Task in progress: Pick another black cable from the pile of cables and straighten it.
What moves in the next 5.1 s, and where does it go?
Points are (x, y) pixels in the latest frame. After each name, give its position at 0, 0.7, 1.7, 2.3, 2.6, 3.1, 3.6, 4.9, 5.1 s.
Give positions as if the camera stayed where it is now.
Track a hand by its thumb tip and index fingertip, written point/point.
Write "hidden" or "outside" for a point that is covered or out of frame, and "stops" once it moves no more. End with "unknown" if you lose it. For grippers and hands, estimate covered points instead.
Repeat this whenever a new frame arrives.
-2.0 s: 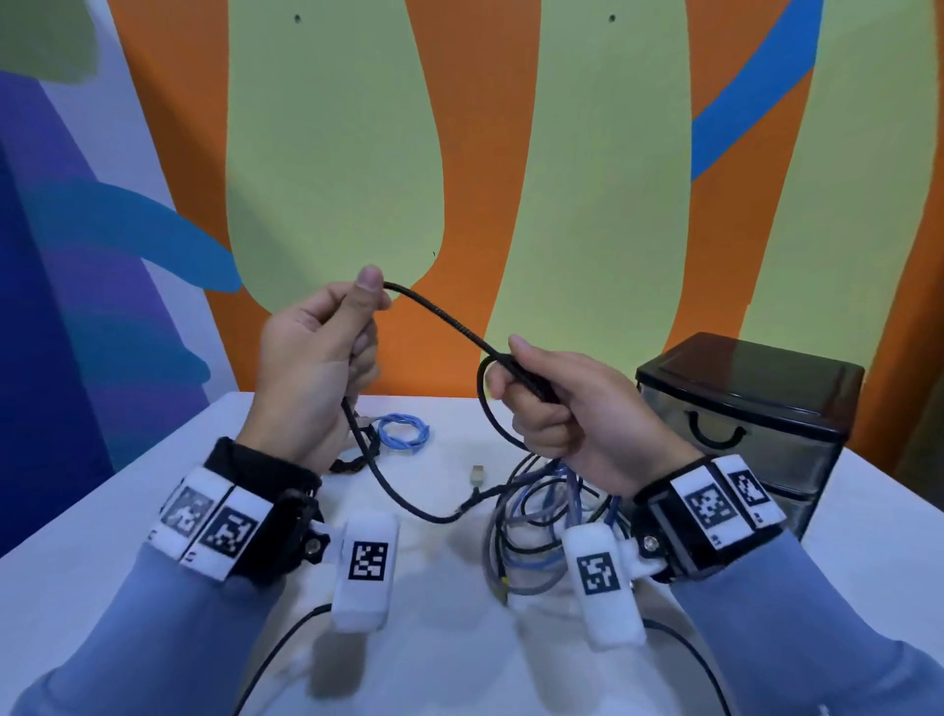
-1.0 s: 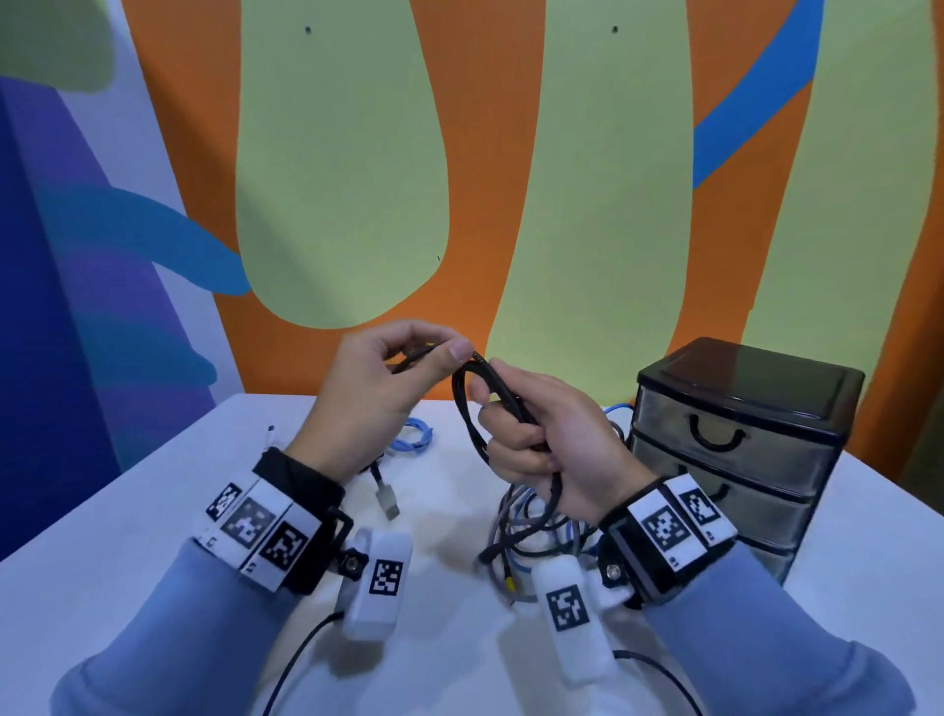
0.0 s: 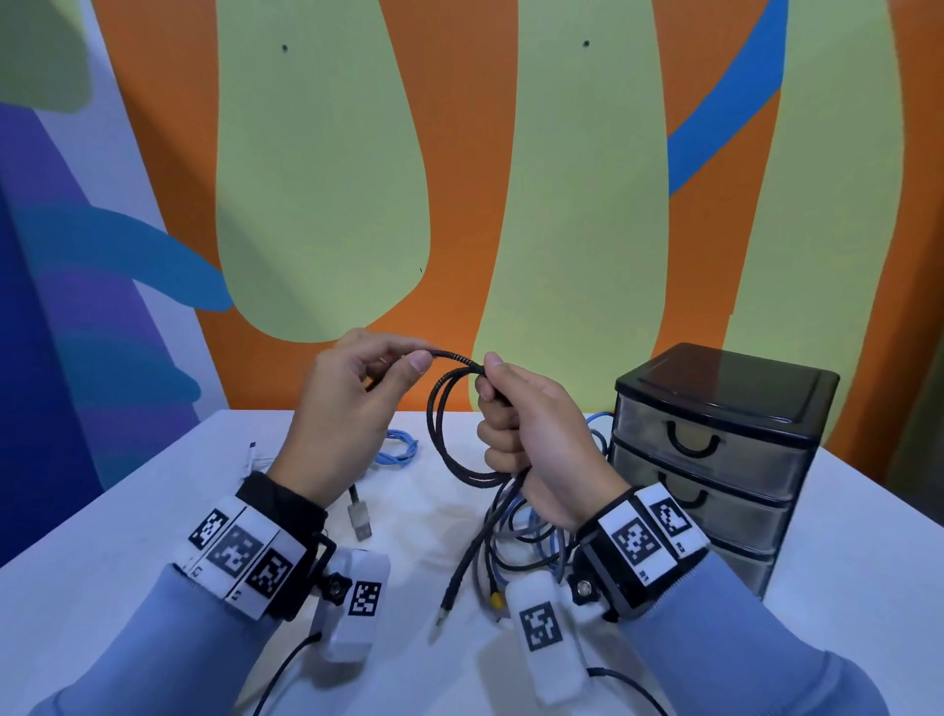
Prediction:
black braided USB cable: (466, 406) (485, 407) (508, 392) (484, 392) (488, 390) (485, 374) (486, 381) (472, 370) (479, 377)
left hand: (428, 358)/(438, 349) (458, 405)/(477, 351) (442, 394)/(461, 372) (443, 395)/(470, 366) (481, 411)/(465, 346) (449, 381)/(438, 301) (474, 417)/(459, 345) (443, 379)/(427, 345) (447, 373)/(438, 339)
right hand: (490, 358)/(496, 398) (515, 352)/(515, 393) (549, 337)/(539, 382) (534, 350)/(522, 390) (539, 343)/(522, 392) (533, 346)/(507, 389) (535, 342)/(507, 378) (534, 336)/(509, 394) (540, 343)/(520, 395)

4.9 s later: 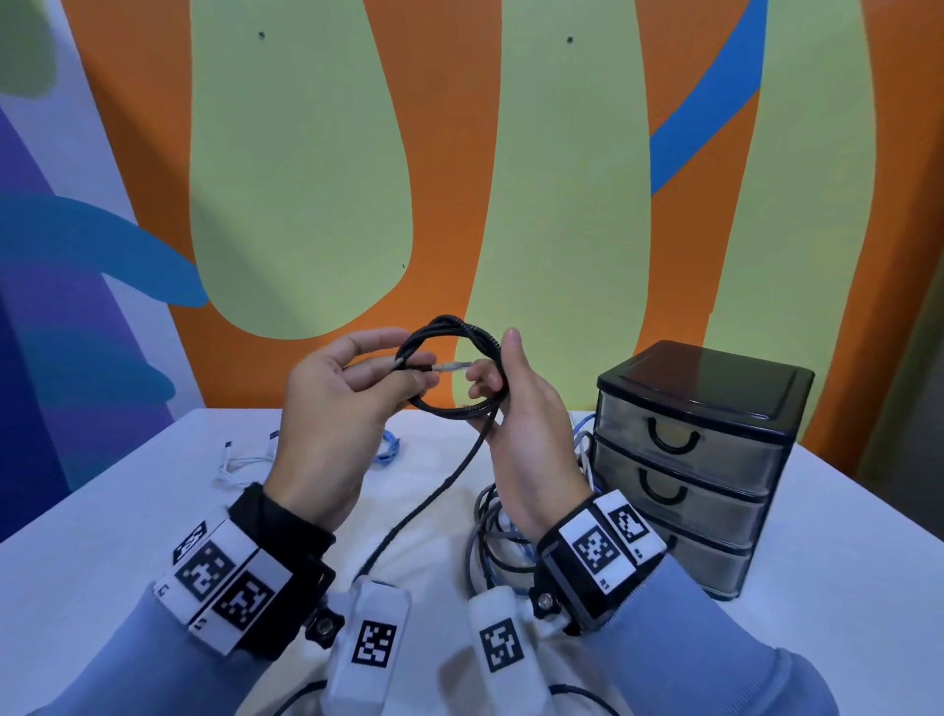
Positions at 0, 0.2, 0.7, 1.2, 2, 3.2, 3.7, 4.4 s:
black braided USB cable: (451, 368) (458, 374) (452, 396) (471, 397) (469, 428) (473, 399) (479, 403) (456, 432)
left hand: (422, 377)/(405, 342) (425, 370)/(416, 335) (432, 362)/(435, 333) (462, 398)/(425, 342) (465, 424)/(462, 375) (431, 376)/(450, 435) (425, 361)/(442, 347) (453, 425)/(450, 410)
right hand: (514, 333)/(488, 392) (520, 340)/(500, 393) (485, 333)/(445, 367) (493, 355)/(465, 346) (472, 363)/(462, 391) (494, 335)/(484, 364) (500, 352)/(496, 375) (446, 376)/(439, 388)

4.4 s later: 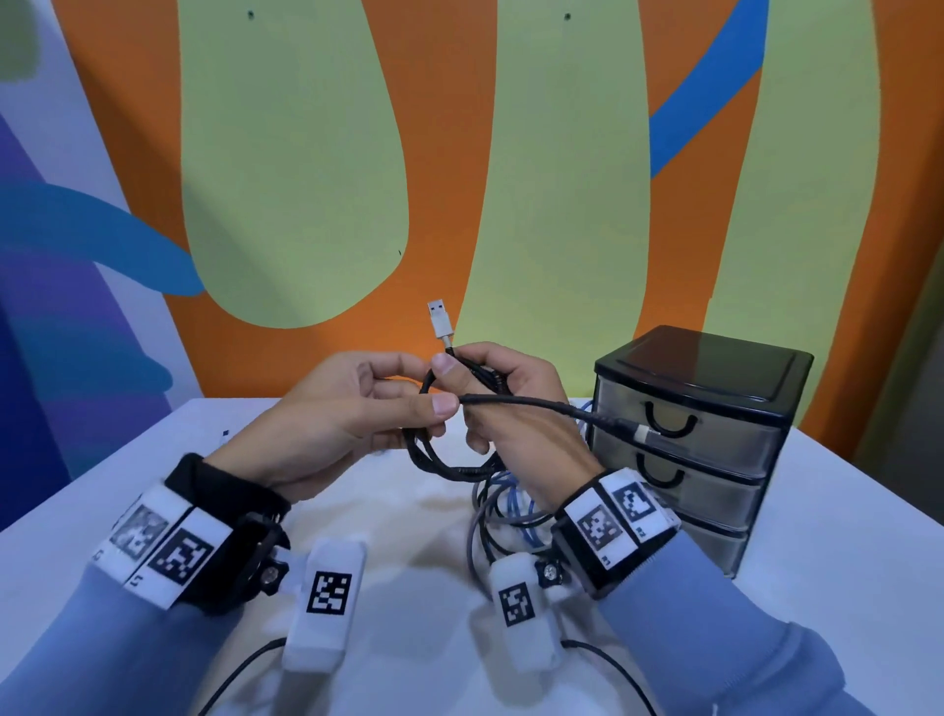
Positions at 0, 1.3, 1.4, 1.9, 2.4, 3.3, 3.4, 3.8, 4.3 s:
black braided USB cable: (454, 416) (443, 396) (450, 401) (468, 423) (438, 428) (433, 406) (432, 406) (406, 390) (420, 379)
left hand: (451, 409)/(448, 395) (401, 340)/(335, 280) (403, 335)/(340, 280) (445, 407)/(452, 393) (430, 420)/(411, 364) (419, 376)/(426, 377) (414, 374)/(433, 361) (387, 352)/(404, 339) (416, 399)/(435, 317)
right hand: (444, 361)/(437, 373) (455, 352)/(438, 359) (457, 350)/(438, 363) (449, 398)/(449, 377) (471, 381)/(441, 361) (451, 366)/(439, 345) (445, 366)/(433, 344) (440, 363)/(426, 342) (459, 343)/(443, 327)

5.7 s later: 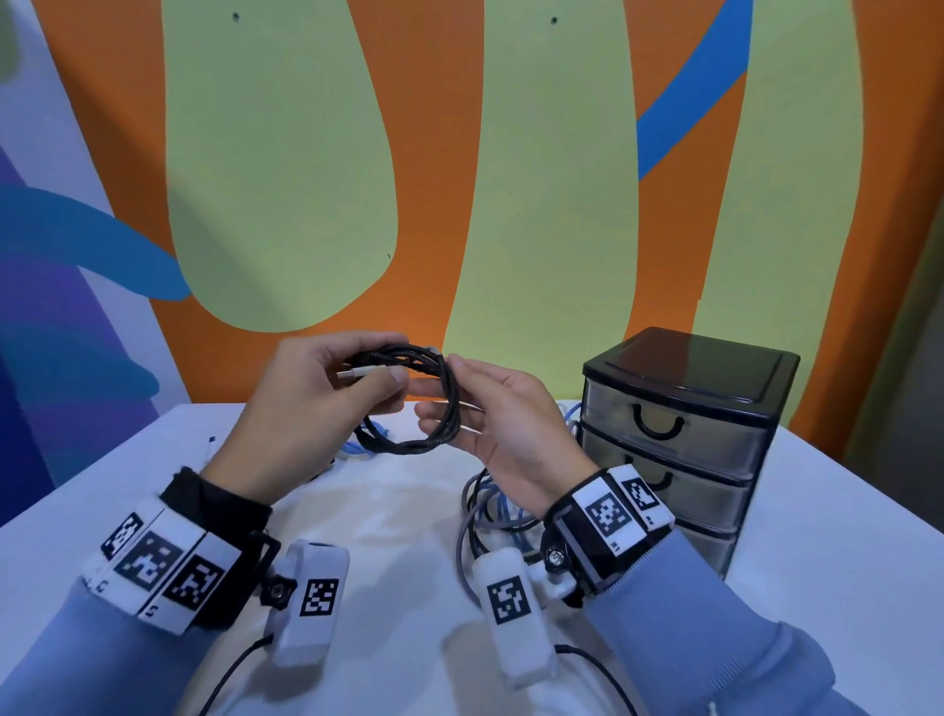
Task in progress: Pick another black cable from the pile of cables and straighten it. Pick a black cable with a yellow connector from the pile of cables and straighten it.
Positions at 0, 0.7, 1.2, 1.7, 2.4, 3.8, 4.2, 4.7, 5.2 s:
black braided USB cable: (403, 397) (396, 399) (383, 412) (292, 368) (241, 431) (208, 439) stops
black cable with yellow connectors: (481, 520) (481, 520) (481, 520) (488, 542) (427, 498) (404, 374) (432, 406) (403, 349) (401, 342)
tangle of blue, grey and white cables: (501, 515) (501, 515) (501, 515) (508, 532) (455, 517) (418, 524) (448, 534) (436, 531) (454, 463)
left hand: (395, 371)/(407, 343) (393, 369)/(398, 350) (372, 393)/(379, 380) (270, 352)/(261, 353) (263, 403)/(219, 413) (325, 363)/(334, 383) (448, 389)/(445, 378) (303, 288)/(327, 315) (272, 340)/(305, 363)
right hand: (455, 365)/(428, 371) (437, 374)/(442, 380) (439, 390)/(461, 347) (458, 513)/(466, 497) (419, 440)/(418, 438) (466, 467)/(464, 473) (480, 379)/(468, 354) (410, 504)/(423, 479) (488, 379)/(495, 393)

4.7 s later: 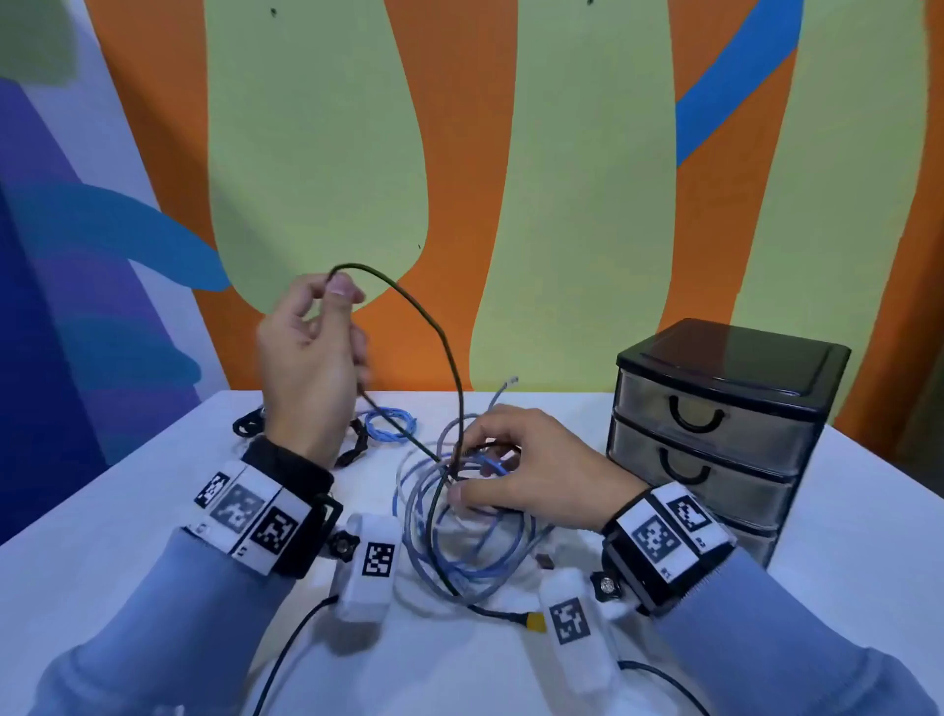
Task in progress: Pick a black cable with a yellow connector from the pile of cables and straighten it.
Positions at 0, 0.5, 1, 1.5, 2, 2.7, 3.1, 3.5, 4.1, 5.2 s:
black cable with yellow connectors: (440, 337) (437, 331) (462, 372) (426, 377) (404, 367) (446, 282) (402, 356) (436, 361) (381, 314) (474, 356)
tangle of blue, grey and white cables: (469, 517) (486, 451) (487, 474) (486, 481) (478, 467) (457, 520) (470, 519) (477, 503) (477, 445) (505, 510)
left hand: (341, 277)/(363, 303) (310, 328)/(341, 350) (397, 393)/(413, 417) (336, 307)/(308, 344) (221, 266)/(234, 320) (356, 295)/(366, 300) (313, 296)/(309, 303) (405, 327)/(423, 316) (204, 282)/(223, 288) (463, 353)/(472, 362)
right hand: (442, 490)/(455, 466) (520, 369)/(527, 383) (526, 388)/(521, 361) (472, 424)/(491, 438) (570, 362)/(560, 355) (409, 444)/(399, 408) (427, 444)/(433, 468) (497, 352)/(476, 366) (542, 324)/(533, 358) (494, 357)/(478, 402)

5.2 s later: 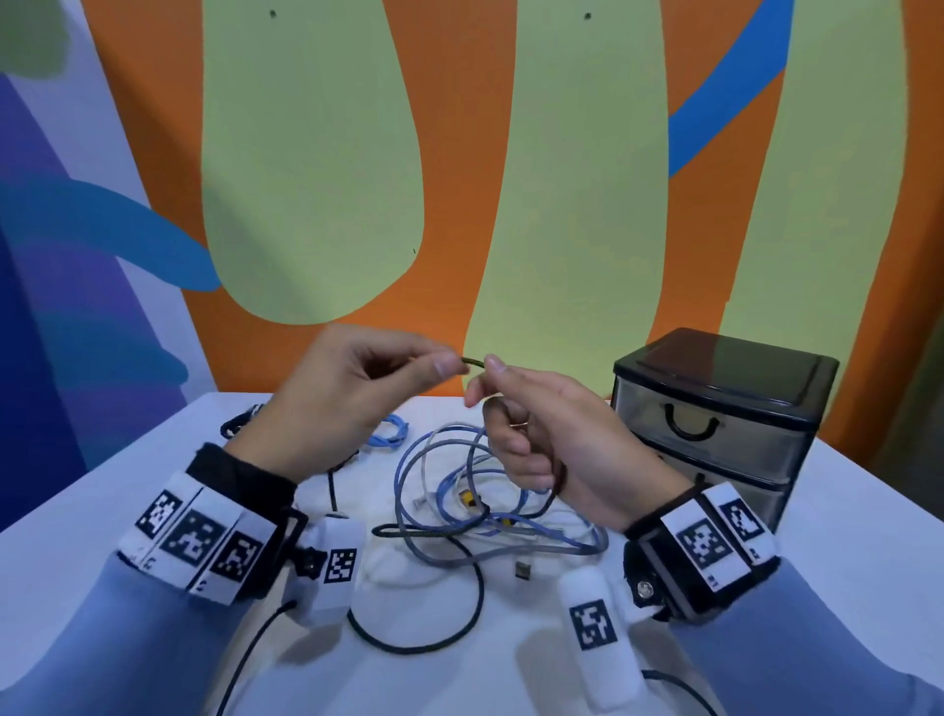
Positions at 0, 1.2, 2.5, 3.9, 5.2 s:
black cable with yellow connectors: (472, 362) (540, 432) (487, 393) (491, 414) (512, 414)
left hand: (460, 358)/(468, 368) (548, 465)/(493, 494) (463, 357)/(435, 395) (475, 371)/(463, 380) (497, 411)/(523, 386)
right hand: (491, 363)/(474, 407) (541, 337)/(519, 317) (512, 359)/(482, 342) (499, 371)/(474, 405) (524, 348)/(528, 396)

